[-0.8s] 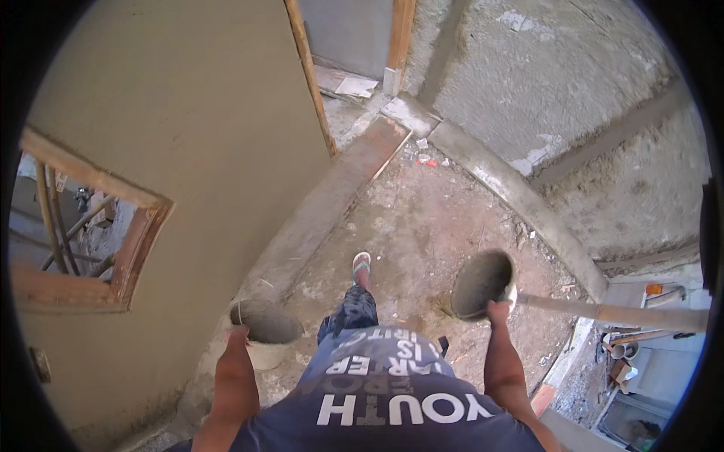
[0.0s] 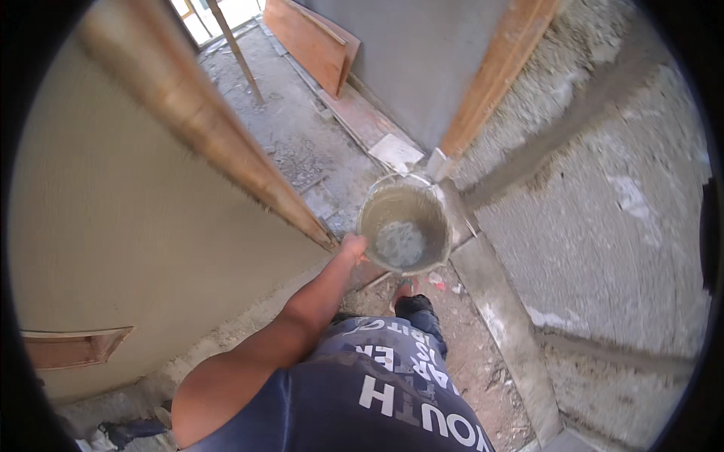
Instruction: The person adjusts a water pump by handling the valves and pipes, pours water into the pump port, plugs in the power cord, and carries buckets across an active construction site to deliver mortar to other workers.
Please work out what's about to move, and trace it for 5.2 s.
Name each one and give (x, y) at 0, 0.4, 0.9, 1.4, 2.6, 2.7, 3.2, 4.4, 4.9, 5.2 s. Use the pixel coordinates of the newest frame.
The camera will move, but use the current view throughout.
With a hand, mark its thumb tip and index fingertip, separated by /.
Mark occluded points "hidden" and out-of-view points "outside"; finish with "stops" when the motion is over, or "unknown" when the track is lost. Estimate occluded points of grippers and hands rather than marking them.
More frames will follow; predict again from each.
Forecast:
mortar-stained bucket: (404, 229) (340, 134) (303, 135) (289, 58) (232, 50) (220, 53) (218, 42) outside (221, 10) (226, 6)
mortar-stained bucket: (474, 346) (502, 284) (460, 192) (388, 99) hidden hidden (276, 10) outside (253, 1) outside
left hand: (364, 234)/(362, 232) (330, 155)/(325, 160) (287, 146)/(284, 151) (278, 70)/(274, 74) (224, 49)/(221, 57) (220, 51)/(218, 57) (215, 42)/(215, 45) (210, 1)/(208, 3) (216, 9)/(216, 11) (226, 5)/(225, 7)
right hand: (446, 401)/(444, 406) (507, 314)/(506, 322) (472, 196)/(481, 203) (390, 102)/(396, 107) (305, 28)/(308, 30) (298, 24)/(302, 25) (276, 8)/(280, 8) outside (252, 1)/(251, 3) outside/(250, 2)

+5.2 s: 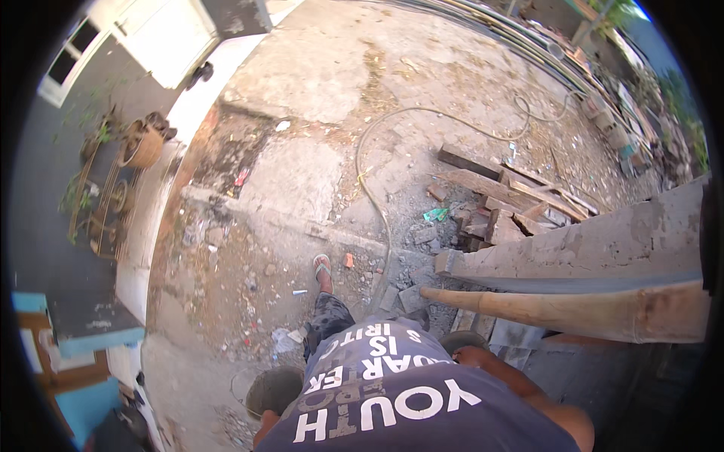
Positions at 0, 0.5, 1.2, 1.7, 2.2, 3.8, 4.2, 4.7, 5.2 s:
mortar-stained bucket: (275, 393) (253, 137) (392, 45) (483, 36) (516, 46) (641, 132) (654, 145) (663, 166) (652, 189)
mortar-stained bucket: (464, 344) (419, 272) (489, 124) (518, 109) (557, 111) (654, 160) (660, 163) (657, 185) (648, 202)
left hand: (275, 396)/(278, 396) (245, 157)/(242, 160) (391, 23)/(388, 29) (480, 28)/(477, 30) (516, 34)/(515, 36) (642, 125)/(641, 126) (657, 137)/(655, 138) (664, 164)/(663, 164) (652, 189)/(651, 189)
right hand: (455, 357)/(452, 358) (401, 278)/(399, 278) (491, 122)/(486, 126) (520, 109)/(516, 114) (564, 116)/(560, 120) (656, 161)/(655, 161) (663, 169)/(662, 168) (658, 187)/(657, 187) (649, 204)/(649, 205)

